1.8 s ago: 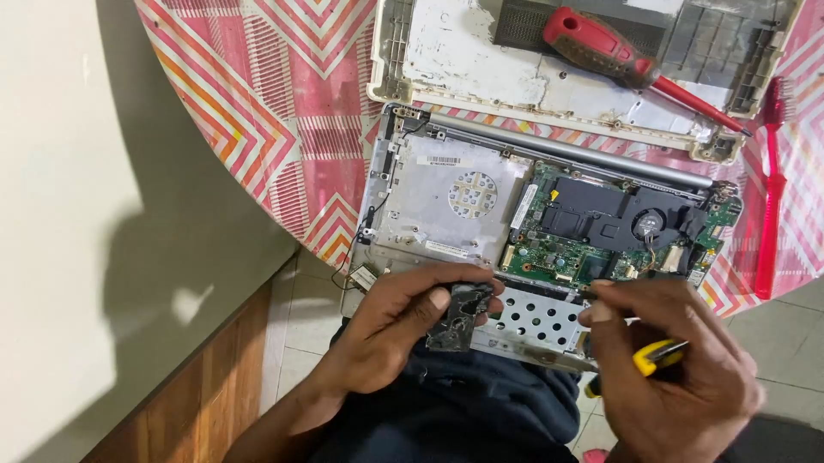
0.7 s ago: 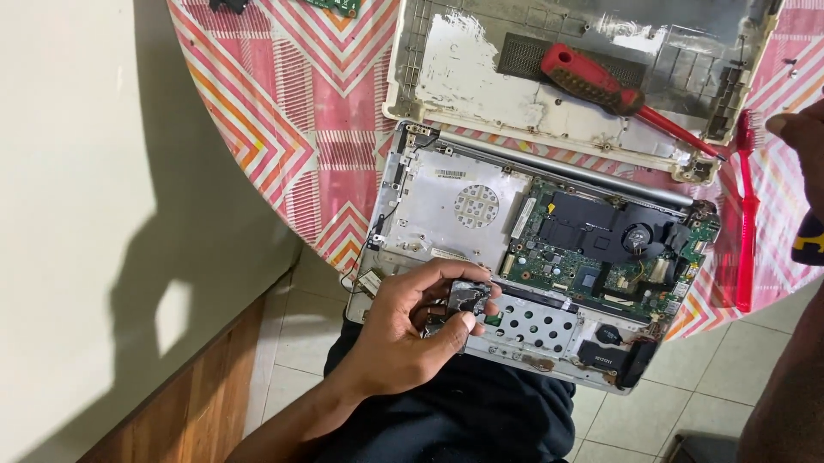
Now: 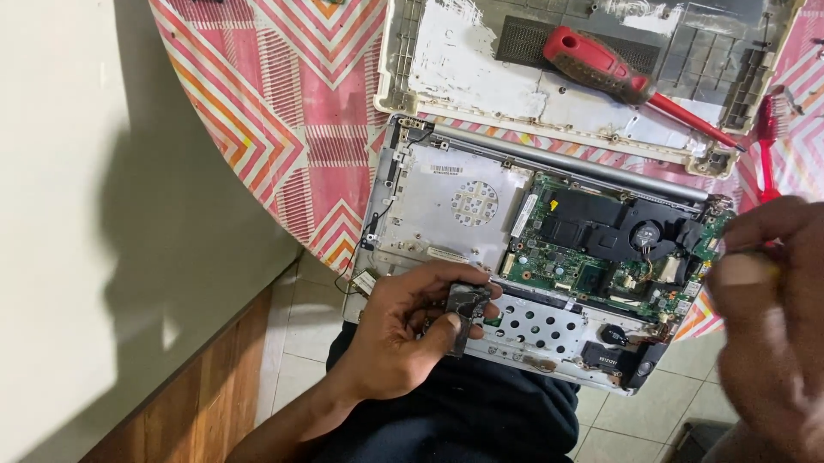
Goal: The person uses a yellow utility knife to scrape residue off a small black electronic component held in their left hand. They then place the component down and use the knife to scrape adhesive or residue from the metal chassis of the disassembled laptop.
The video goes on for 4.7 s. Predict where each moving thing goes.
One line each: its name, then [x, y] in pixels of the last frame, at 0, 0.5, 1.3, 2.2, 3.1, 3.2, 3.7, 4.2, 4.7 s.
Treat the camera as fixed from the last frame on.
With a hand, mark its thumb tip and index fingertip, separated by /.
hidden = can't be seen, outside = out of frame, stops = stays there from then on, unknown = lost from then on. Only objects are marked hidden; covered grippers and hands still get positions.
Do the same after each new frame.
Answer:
small black electronic component: [462, 315] [458, 309] [456, 301] [455, 330] [465, 327] stops
yellow utility knife: [700, 278] [537, 333] [489, 405] [459, 427] [475, 407] [473, 407] [477, 403] stops
left hand: [463, 315]/[487, 284] [440, 296]/[480, 263] [431, 331]/[471, 250] [446, 354]/[477, 297] [462, 353]/[475, 305] stops

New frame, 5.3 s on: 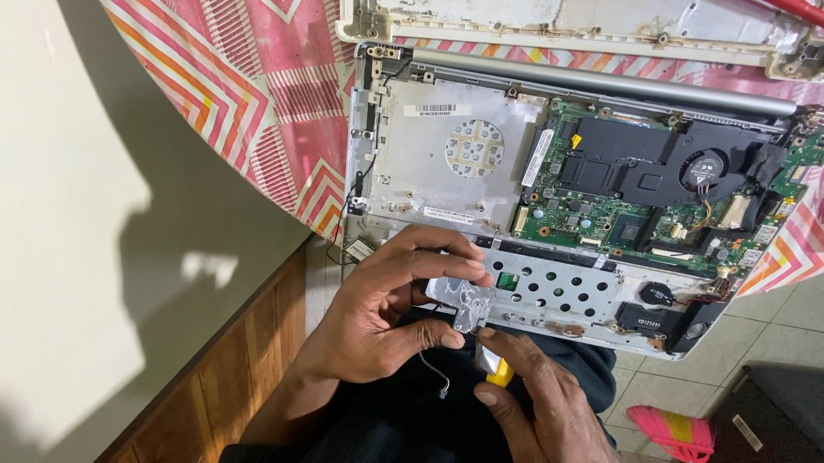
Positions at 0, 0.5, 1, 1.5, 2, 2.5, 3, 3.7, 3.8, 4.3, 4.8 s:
small black electronic component: [463, 302] [462, 296] [462, 296] [463, 295] [462, 290] [462, 291] [461, 283] [465, 301] [464, 300] [464, 292] [465, 293]
yellow utility knife: [497, 368] [503, 367] [498, 369] [494, 364] [498, 364] [495, 366] [538, 361] [525, 313] [521, 307] [523, 298] [529, 295]
left hand: [466, 337]/[476, 273] [465, 327]/[476, 255] [466, 325]/[479, 257] [466, 324]/[480, 256] [464, 320]/[478, 248] [466, 322]/[478, 250] [453, 311]/[478, 227] [464, 289]/[500, 245] [463, 287]/[502, 246] [460, 279]/[503, 245] [447, 276]/[503, 246]
right hand: [484, 388]/[485, 330] [491, 385]/[493, 326] [482, 392]/[489, 330] [478, 383]/[476, 323] [483, 382]/[483, 322] [482, 389]/[488, 325] [518, 382]/[534, 332] [535, 303]/[531, 279] [532, 297]/[527, 274] [531, 284]/[532, 269] [539, 278]/[532, 269]

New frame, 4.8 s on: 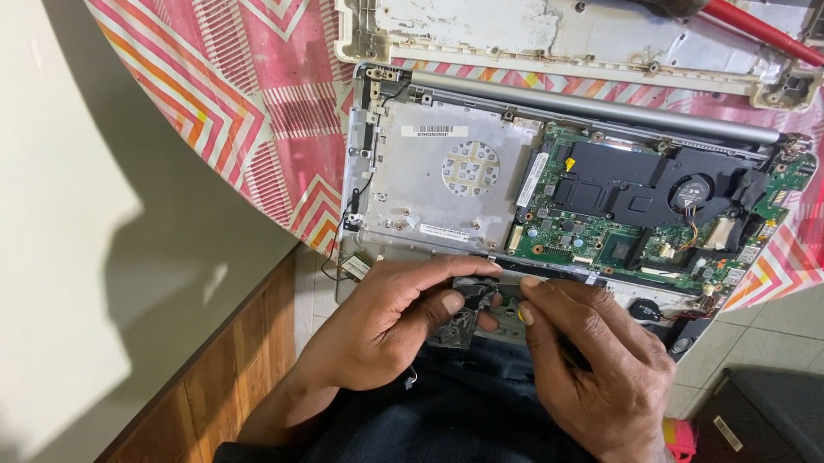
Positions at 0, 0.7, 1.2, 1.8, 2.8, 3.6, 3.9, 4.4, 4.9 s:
yellow utility knife: [524, 315] [523, 313] [528, 313] [524, 314] [531, 320] [534, 319] [532, 317] [528, 314] [572, 373]
left hand: [444, 297]/[499, 268] [428, 303]/[501, 277] [458, 295]/[501, 272] [458, 294]/[502, 275] [465, 295]/[503, 287] [466, 295]/[507, 295] [465, 296]/[508, 291] [466, 294]/[507, 277] [469, 298]/[505, 277]
right hand: [534, 299]/[527, 290] [530, 301]/[518, 296] [535, 301]/[528, 293] [533, 300]/[518, 295] [528, 310]/[514, 300] [528, 311]/[508, 301] [529, 310]/[510, 298] [512, 331]/[510, 314] [524, 351]/[542, 279]

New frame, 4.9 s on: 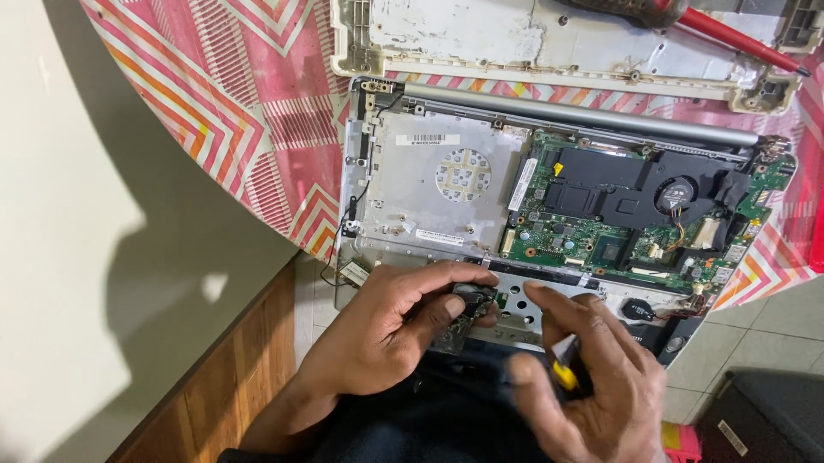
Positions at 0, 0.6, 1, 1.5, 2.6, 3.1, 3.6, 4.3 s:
small black electronic component: [463, 316] [451, 323] [440, 334] [434, 332] [442, 329] [446, 324] [454, 321] [453, 309]
yellow utility knife: [564, 372] [514, 372] [502, 363] [480, 366] [483, 387] [493, 398] [509, 402] [580, 388]
strip of black tape: hidden hidden hidden hidden [462, 320] [462, 332] [456, 341] hidden
left hand: [463, 300]/[498, 279] [453, 313]/[491, 272] [455, 310]/[495, 286] [449, 303]/[490, 281] [451, 295]/[488, 284] [453, 287]/[492, 275] [452, 293]/[494, 277] [451, 297]/[485, 280]
right hand: [517, 351]/[534, 281] [473, 309]/[481, 300] [484, 316]/[489, 313] [477, 327]/[480, 327] [482, 349]/[486, 330] [486, 358]/[489, 352] [455, 366]/[472, 329] [468, 354]/[460, 325]

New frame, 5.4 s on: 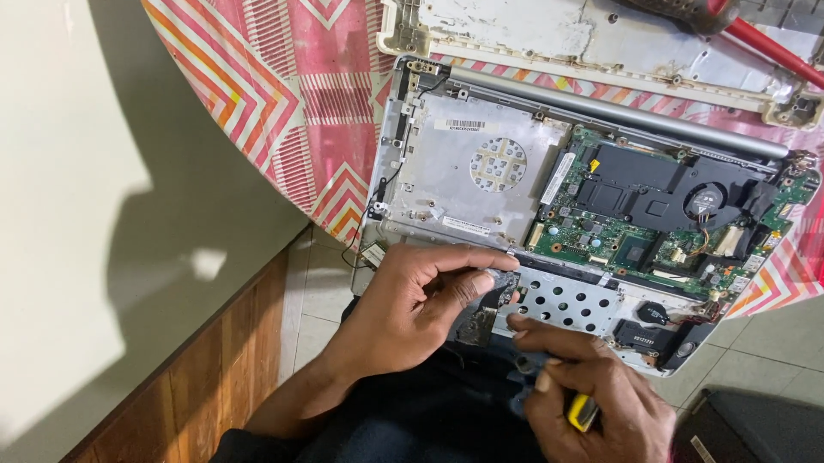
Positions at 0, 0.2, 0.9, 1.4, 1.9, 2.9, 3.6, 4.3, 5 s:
small black electronic component: [485, 306] [483, 304] [459, 300] [462, 303] [460, 310] [469, 307] [469, 301] [469, 305] [467, 293]
yellow utility knife: [582, 410] [583, 405] [558, 391] [545, 391] [540, 392] [548, 384] [522, 397] [541, 384] [525, 381]
strip of black tape: [524, 364] [519, 350] [507, 327] [504, 313] [482, 324] [483, 320] [480, 309] stops
left hand: [492, 279]/[516, 267] [490, 277]/[517, 265] [438, 311]/[478, 246] [440, 314]/[479, 246] [440, 328]/[488, 264] [469, 327]/[503, 264] [466, 320]/[502, 263] [473, 335]/[503, 259] [463, 322]/[499, 258]
right hand: [550, 362]/[554, 383] [538, 349]/[547, 373] [503, 338]/[514, 337] [497, 342]/[499, 323] [480, 347]/[489, 328] [479, 357]/[486, 326] [484, 343]/[483, 325] [489, 339]/[483, 327] [480, 332]/[481, 322]

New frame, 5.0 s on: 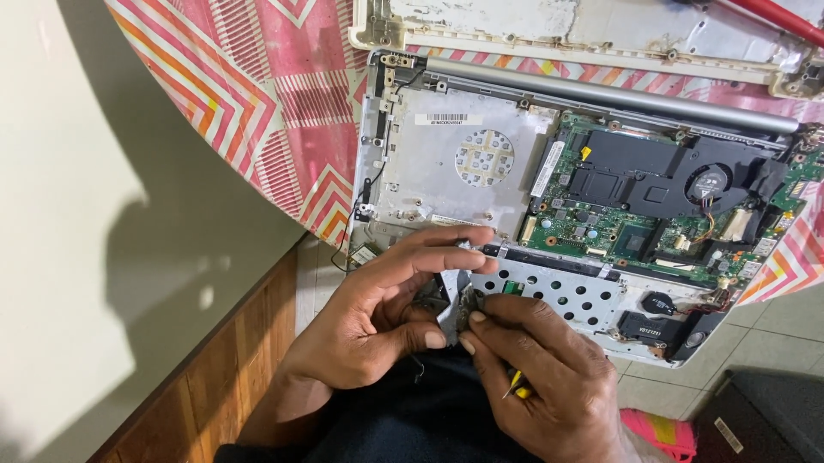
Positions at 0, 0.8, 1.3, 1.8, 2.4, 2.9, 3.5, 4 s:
small black electronic component: [453, 298] [476, 319] [472, 308] [468, 305] [472, 312] [468, 314] [465, 305] [471, 300]
yellow utility knife: [519, 386] [690, 411] outside outside [607, 342] [537, 409] [522, 323] hidden
strip of black tape: [470, 309] [590, 331] outside outside outside hidden hidden hidden
left hand: [451, 328]/[484, 261] [476, 344]/[506, 261] [477, 315]/[510, 253] [466, 307]/[499, 248] [459, 312]/[500, 255] [466, 300]/[501, 274] [471, 282]/[501, 272] [475, 280]/[504, 269]
right hand: [472, 336]/[472, 326] [602, 344]/[612, 334] outside outside [552, 343]/[574, 323] [543, 391]/[516, 377] [526, 313]/[517, 271] [526, 305]/[517, 262]

